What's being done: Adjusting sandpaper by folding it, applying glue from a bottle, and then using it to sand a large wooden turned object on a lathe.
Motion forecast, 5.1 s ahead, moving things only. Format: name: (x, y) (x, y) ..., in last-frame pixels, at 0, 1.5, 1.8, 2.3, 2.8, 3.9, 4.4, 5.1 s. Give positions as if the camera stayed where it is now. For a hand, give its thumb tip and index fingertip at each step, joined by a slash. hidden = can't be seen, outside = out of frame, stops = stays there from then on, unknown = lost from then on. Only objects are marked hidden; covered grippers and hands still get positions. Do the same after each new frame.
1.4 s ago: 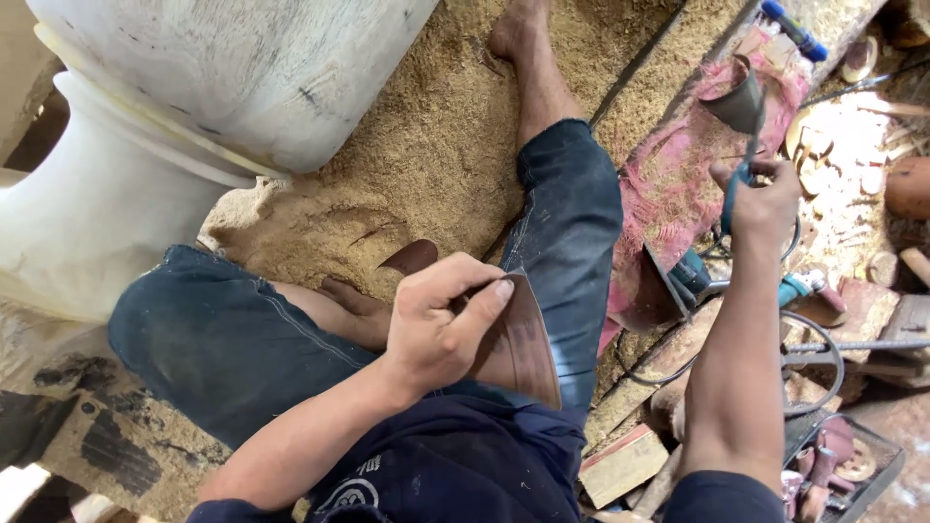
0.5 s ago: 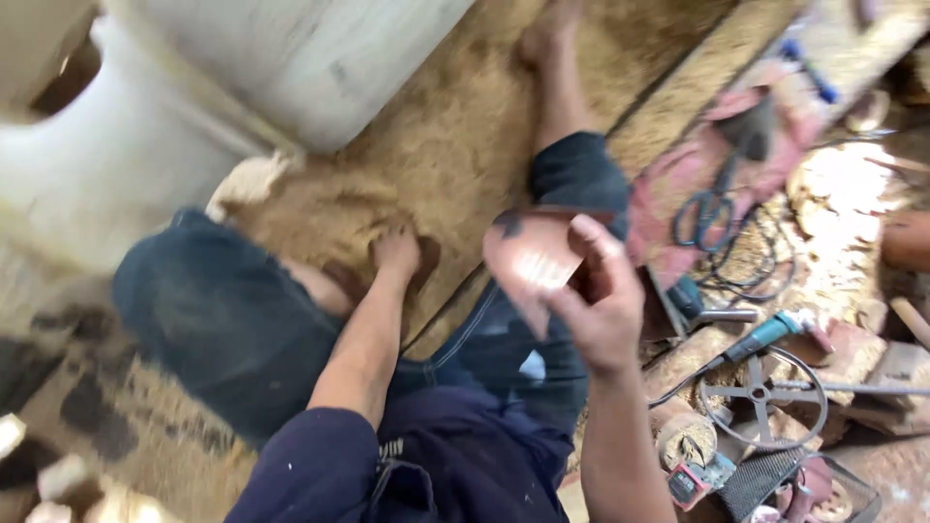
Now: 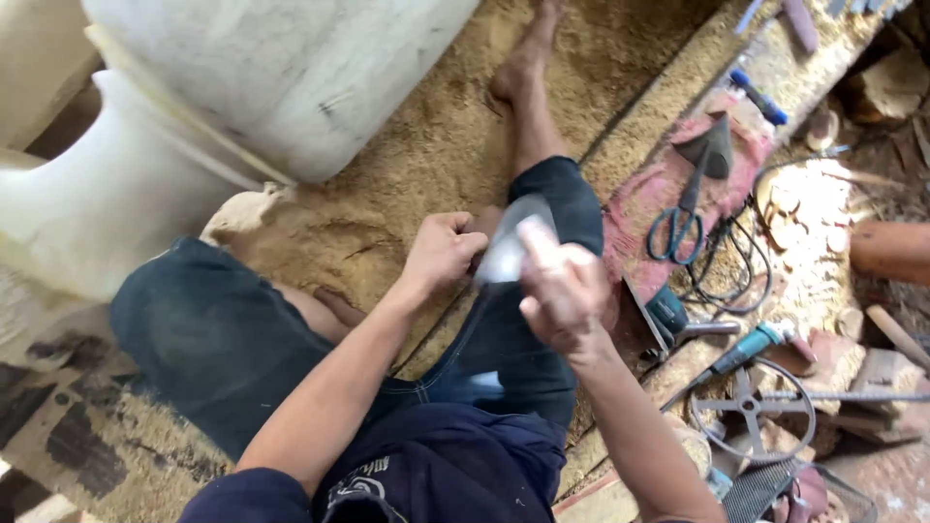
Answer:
dark gray bell-shaped sandpaper: (511, 244) (514, 300) (516, 298) (517, 317) (538, 354) (571, 356) (566, 354) (549, 354)
reddish-brown sandpaper piece: (484, 230) (506, 253) (509, 251) (514, 277) hidden hidden hidden hidden
left hand: (482, 242)/(477, 252) (487, 291)/(484, 302) (491, 296)/(480, 325) (487, 313)/(476, 331) (513, 354)/(510, 354) (498, 349)/(480, 334) (490, 345)/(456, 320) (515, 351)/(520, 368)
right hand: (506, 303)/(528, 252) (562, 366)/(573, 320) (564, 329)/(572, 320) (565, 343)/(567, 344) (554, 336)/(552, 333) (632, 355)/(627, 349) (626, 349)/(623, 342) (594, 350)/(593, 348)

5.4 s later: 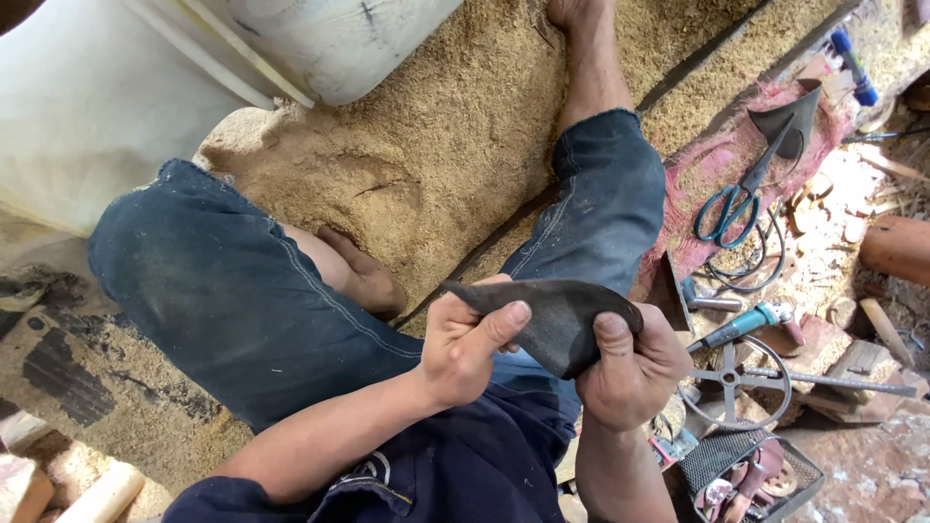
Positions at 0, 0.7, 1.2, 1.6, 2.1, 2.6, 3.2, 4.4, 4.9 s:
dark gray bell-shaped sandpaper: (558, 320) (505, 262) (501, 255) (508, 251) (521, 297) (534, 298) (535, 300) (545, 284) outside
left hand: (523, 309)/(528, 324) (508, 273)/(505, 285) (501, 270)/(487, 306) (501, 268)/(486, 310) (531, 302)/(520, 309) (521, 303)/(521, 321) (514, 307)/(523, 291) (518, 278)/(535, 285) outside
right hand: (607, 320)/(604, 319) (545, 341)/(573, 355) (550, 323)/(575, 342) (552, 327)/(575, 342) (559, 280)/(571, 264) (597, 280)/(602, 274) (602, 282)/(602, 277) (583, 306)/(588, 283) outside

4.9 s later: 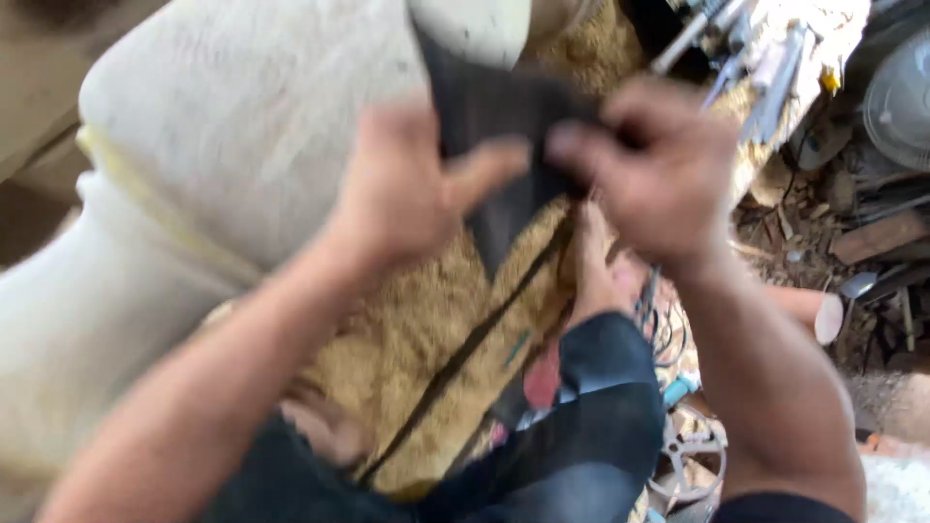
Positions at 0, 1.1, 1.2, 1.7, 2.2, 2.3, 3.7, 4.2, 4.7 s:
dark gray bell-shaped sandpaper: (501, 138) outside outside outside (509, 84) (498, 114) (406, 456) (397, 436) (341, 429)
white plastic glue bottle: hidden outside outside outside (709, 102) (706, 136) (545, 377) (570, 388) (620, 244)
left hand: (507, 163)/(501, 140) outside (445, 7)/(441, 1) outside (522, 88)/(517, 69) (512, 117)/(508, 99) (422, 459)/(407, 450) (414, 439)/(395, 423) (352, 435)/(338, 389)
right hand: (558, 140)/(585, 149) outside outside outside (702, 140)/(709, 87) (701, 174)/(707, 112) (559, 398)/(524, 344) (583, 419)/(556, 365) (647, 280)/(632, 207)

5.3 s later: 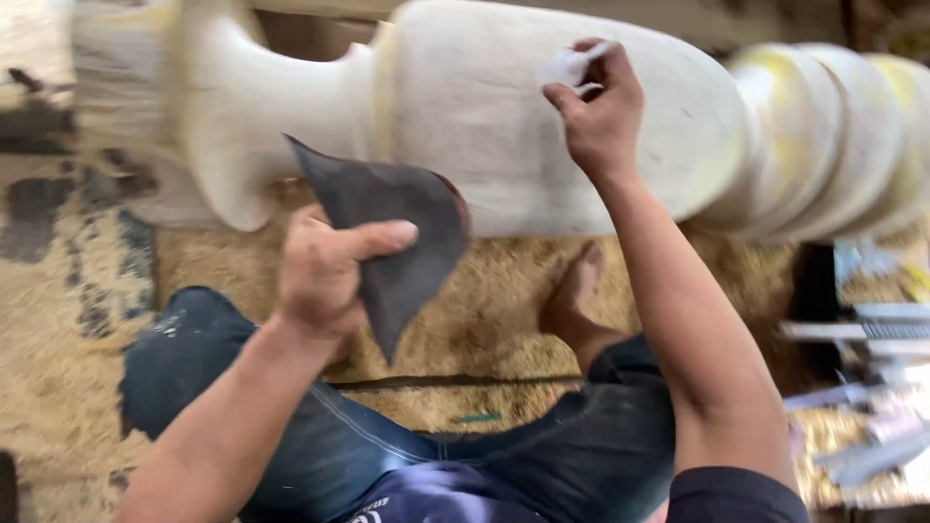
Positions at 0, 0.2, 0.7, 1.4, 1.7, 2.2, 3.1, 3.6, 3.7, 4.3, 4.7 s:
dark gray bell-shaped sandpaper: (395, 232) (372, 250) (429, 300) (450, 312) (447, 308) (453, 311) (466, 319) (491, 372) (491, 370) (488, 359) (488, 343)
white plastic glue bottle: (568, 70) (552, 66) (546, 89) stops
left hand: (399, 233)/(398, 212) (381, 255)/(380, 234) (437, 297)/(442, 288) (464, 315)/(477, 306) (464, 307)/(472, 297) (468, 307)/(475, 305) (472, 316)/(474, 313) (490, 368)/(481, 368) (490, 369)/(477, 373) (486, 326)/(476, 344) (481, 325)/(474, 341)
right hand: (552, 93)/(573, 53) (533, 96)/(574, 36) (477, 306)/(478, 289) (493, 304)/(499, 306) (491, 292)/(490, 281) (500, 299)/(505, 291) (517, 316)/(516, 307) (495, 336)/(505, 326) (492, 336)/(507, 333) (497, 327)/(513, 327) (482, 306)/(492, 310)

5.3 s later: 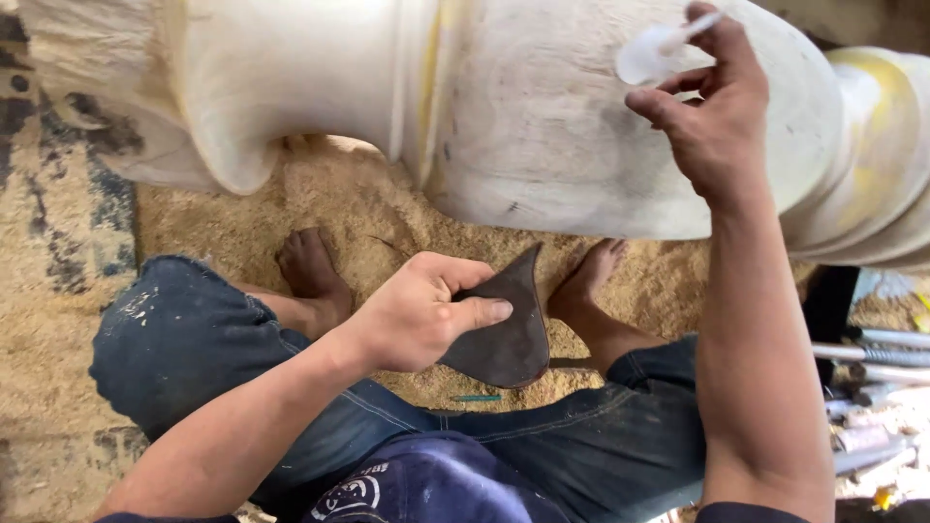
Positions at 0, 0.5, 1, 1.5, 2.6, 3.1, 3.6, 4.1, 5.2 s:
dark gray bell-shaped sandpaper: (503, 331) (481, 302) (483, 313) (486, 320) (495, 352) (515, 368) (516, 369) (514, 374) (508, 378)
white plastic glue bottle: (650, 55) (613, 313) (608, 341) (610, 345) (626, 326) (588, 326) (600, 325) (608, 327) (615, 318)
left hand: (499, 313)/(511, 317) (441, 328)/(442, 312) (446, 335)/(444, 322) (450, 340)/(447, 330) (481, 348)/(463, 350) (508, 351)/(486, 363) (510, 349)/(500, 366) (510, 349)/(497, 369) (521, 336)/(515, 361)
right hand: (633, 105)/(683, 12) (591, 345)/(635, 290) (582, 364)/(602, 314) (582, 368)/(603, 317) (587, 354)/(611, 283) (538, 334)/(583, 304) (549, 332)/(601, 285) (554, 328)/(606, 278) (566, 304)/(623, 271)

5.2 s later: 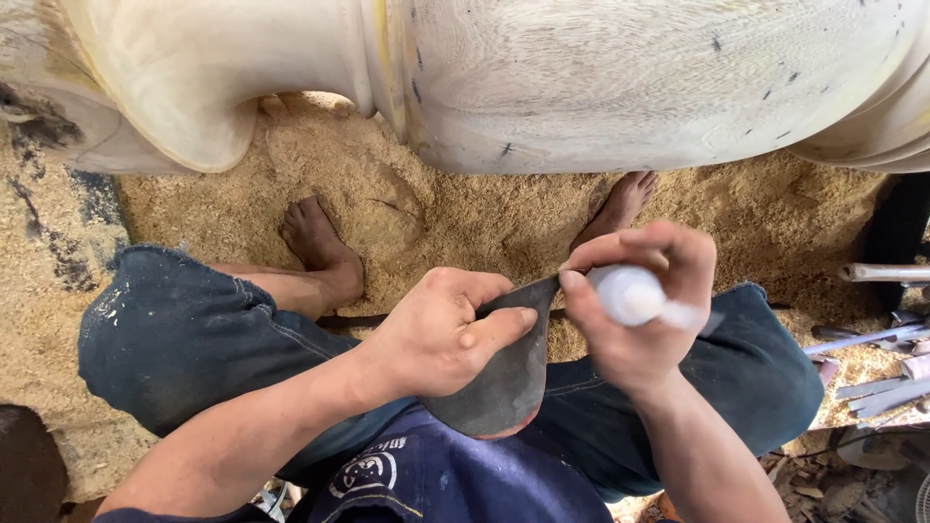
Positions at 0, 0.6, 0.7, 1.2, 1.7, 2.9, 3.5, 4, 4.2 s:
dark gray bell-shaped sandpaper: (503, 370) (502, 366) (504, 366) (503, 335) (505, 352) (476, 315) stops
white plastic glue bottle: (629, 293) (607, 299) (608, 286) (600, 317) (599, 319) (649, 348) stops
left hand: (517, 321)/(512, 349) (515, 317)/(510, 339) (514, 319)/(515, 336) (505, 305)/(516, 307) (506, 322)/(508, 330) (474, 289)/(485, 300) stops
right hand: (570, 278)/(637, 239) (547, 286)/(613, 255) (544, 288)/(600, 234) (552, 355)/(562, 253) (558, 356)/(556, 275) (625, 380)/(645, 309) stops

